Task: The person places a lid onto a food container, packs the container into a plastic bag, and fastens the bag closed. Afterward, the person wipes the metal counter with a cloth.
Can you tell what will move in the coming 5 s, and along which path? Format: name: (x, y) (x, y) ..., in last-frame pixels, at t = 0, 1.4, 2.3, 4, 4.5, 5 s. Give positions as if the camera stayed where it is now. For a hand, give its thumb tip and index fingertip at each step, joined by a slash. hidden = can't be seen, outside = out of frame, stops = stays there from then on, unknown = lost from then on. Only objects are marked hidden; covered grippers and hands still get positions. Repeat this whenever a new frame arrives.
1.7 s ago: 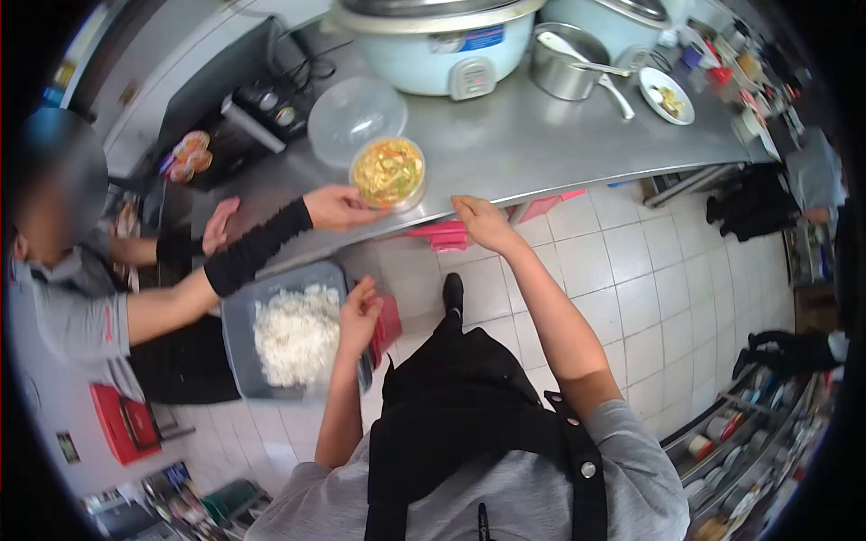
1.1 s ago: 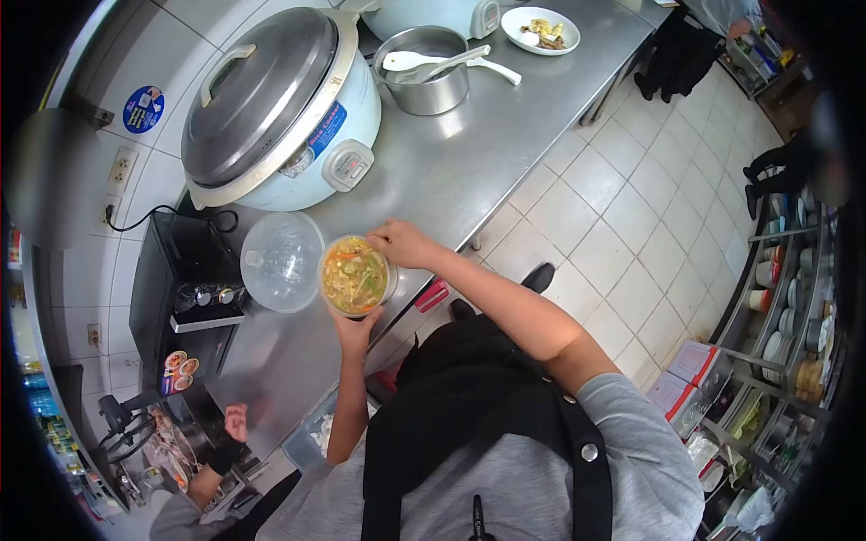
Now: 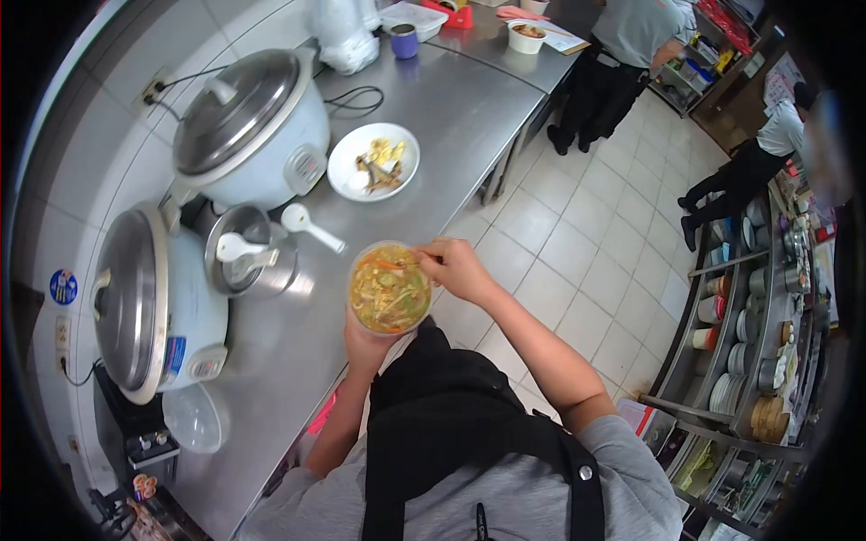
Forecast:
clear plastic tub of soup: (390, 288) (500, 65) (492, 45) stops
clipboard with paper and pencil: (558, 37) (558, 37) (558, 37) outside hidden hidden
left hand: (412, 321)/(371, 284) (518, 80)/(487, 63) (519, 59)/(493, 57) outside (576, 7)/(574, 10) unknown
right hand: (420, 251)/(414, 249) (542, 38)/(545, 42) (532, 24)/(526, 18) outside unknown

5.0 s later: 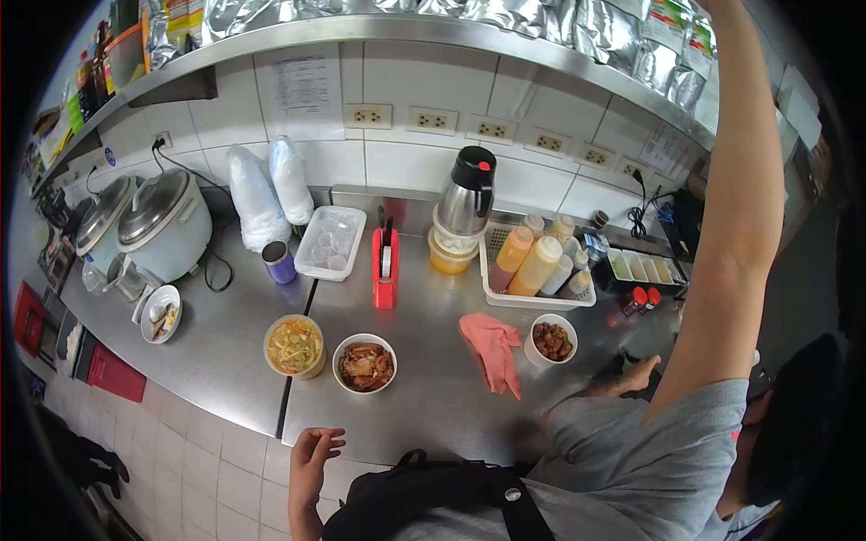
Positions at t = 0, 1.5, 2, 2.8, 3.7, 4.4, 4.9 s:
white paper bowl of sliced meat: (365, 364) (390, 366) (418, 357) (416, 358) (417, 357) (424, 362) (430, 364)
large dark sauce squeeze bottle: (585, 262) (585, 262) (586, 256) (611, 243) (478, 370) (482, 372) (493, 368)

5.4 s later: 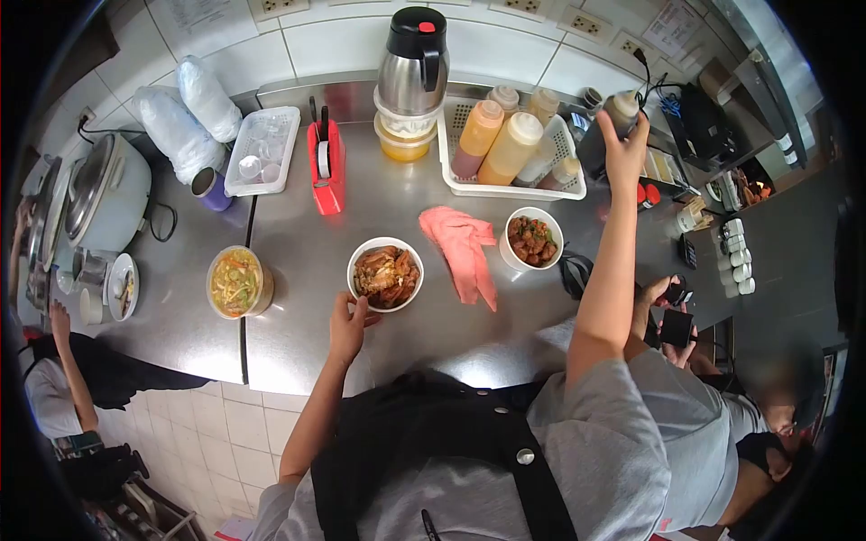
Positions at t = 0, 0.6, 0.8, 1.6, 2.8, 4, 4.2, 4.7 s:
white paper bowl of meat chunks with greens: (532, 239) (532, 239) (532, 239) (532, 239) (532, 239) (446, 283) (431, 275) (412, 271)
large dark sauce squeeze bottle: (605, 133) (563, 144) stops
small brown sauce squeeze bottle: (560, 174) (560, 174) (562, 171) (401, 248) (561, 172) stops
left hand: (362, 293)/(360, 299) (354, 300)/(352, 302) (344, 297)/(343, 300) (346, 305)/(345, 309) (335, 316)/(337, 317) (267, 310)/(207, 307) (267, 304)/(211, 295) (275, 308)/(221, 296)
right hand: (596, 114)/(627, 107) (564, 152)/(576, 151) (548, 171)/(561, 159) (407, 248)/(387, 239) (548, 166)/(571, 162) (471, 259)/(473, 260) (454, 254)/(453, 255) (461, 238)/(457, 219)

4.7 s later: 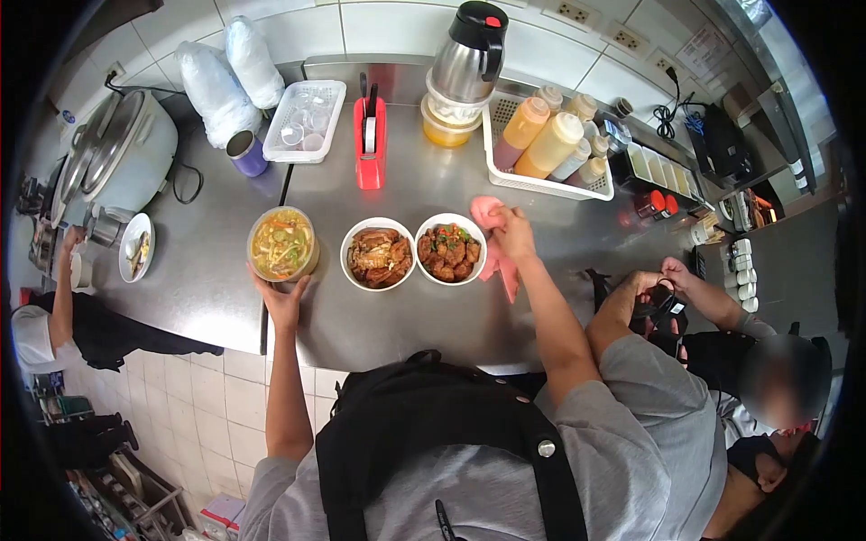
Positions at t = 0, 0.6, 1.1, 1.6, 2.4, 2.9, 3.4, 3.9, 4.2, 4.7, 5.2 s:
pink cloth: (495, 241) (510, 276) (504, 236) (502, 246) (501, 280) (490, 301) (494, 295) (495, 294) (496, 294) (500, 293) (515, 293)
left hand: (307, 276)/(250, 259) (310, 319)/(272, 304) (327, 326)/(317, 315) (320, 351)/(321, 357) (316, 365)/(321, 362) (255, 288)/(263, 281) (256, 272)/(262, 273) (317, 319)/(325, 336) (324, 318)/(327, 335) (326, 318)/(328, 334) (340, 320)/(349, 339)
right hand: (497, 224)/(495, 205) (521, 257)/(529, 236) (510, 232)/(508, 208) (505, 233)/(505, 206) (501, 264)/(509, 233) (494, 284)/(495, 252) (494, 273)/(496, 250) (491, 278)/(497, 251) (490, 276)/(497, 251) (499, 270)/(505, 248) (522, 278)/(517, 256)

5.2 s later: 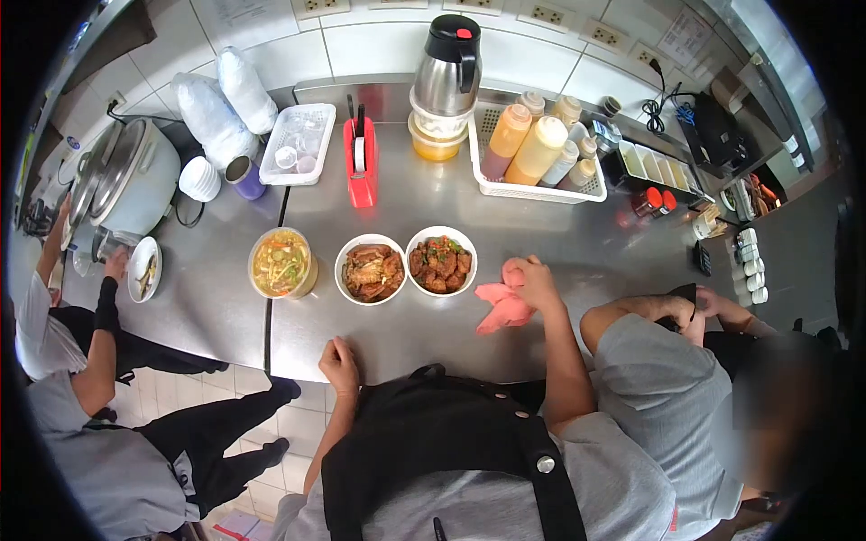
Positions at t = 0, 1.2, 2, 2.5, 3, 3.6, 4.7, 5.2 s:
white paper bowl of meat chunks with greens: (441, 262) (441, 262) (472, 258) (510, 265) (555, 255) (570, 251) (585, 242) (589, 238)
pink cloth: (506, 300) (495, 311) (600, 293) (618, 279) (628, 271) stops
left hand: (337, 334)/(347, 351) (422, 290)/(413, 279) (450, 272)/(450, 262) (486, 269)/(485, 260) (536, 260)/(533, 253) (556, 260)/(550, 252) (575, 253)/(565, 241) (580, 250)/(559, 232)
right hand: (516, 286)/(509, 264) (492, 317)/(493, 284) (601, 285)/(612, 259) (617, 279)/(633, 247) (640, 206)/(643, 202) (643, 161)/(641, 160) (641, 164)/(638, 162) (648, 156)/(648, 155)

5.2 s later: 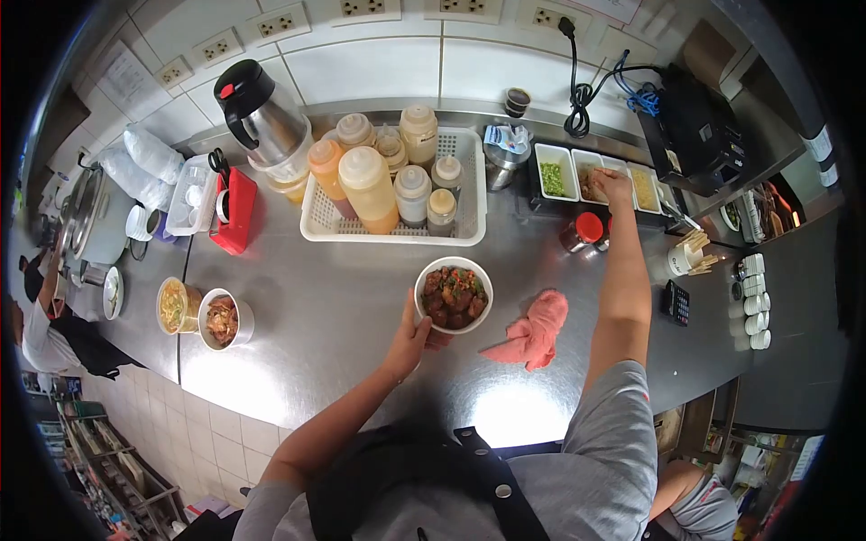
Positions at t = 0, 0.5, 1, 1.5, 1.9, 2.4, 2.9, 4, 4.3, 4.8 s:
clear plastic tub of soup: (176, 306) (176, 306) (176, 306) (175, 306) (178, 318) (215, 384) (305, 361) (365, 320) stops
left hand: (427, 314)/(409, 287) (424, 323)/(404, 296) (231, 351)/(237, 350) (170, 320)/(179, 322) (171, 333)/(181, 340) (212, 408)/(221, 412) (288, 385)/(293, 386) (370, 389)/(370, 379) (452, 393)/(454, 387) (421, 377)/(420, 359)
right hand: (592, 167)/(593, 166) (594, 175)/(596, 173) (592, 173)/(595, 170) (602, 174)/(604, 171) (619, 168)/(619, 168) (579, 166)/(575, 156) (330, 335)/(327, 326) (444, 331)/(441, 317) (538, 327)/(538, 314) (554, 166)/(552, 161)

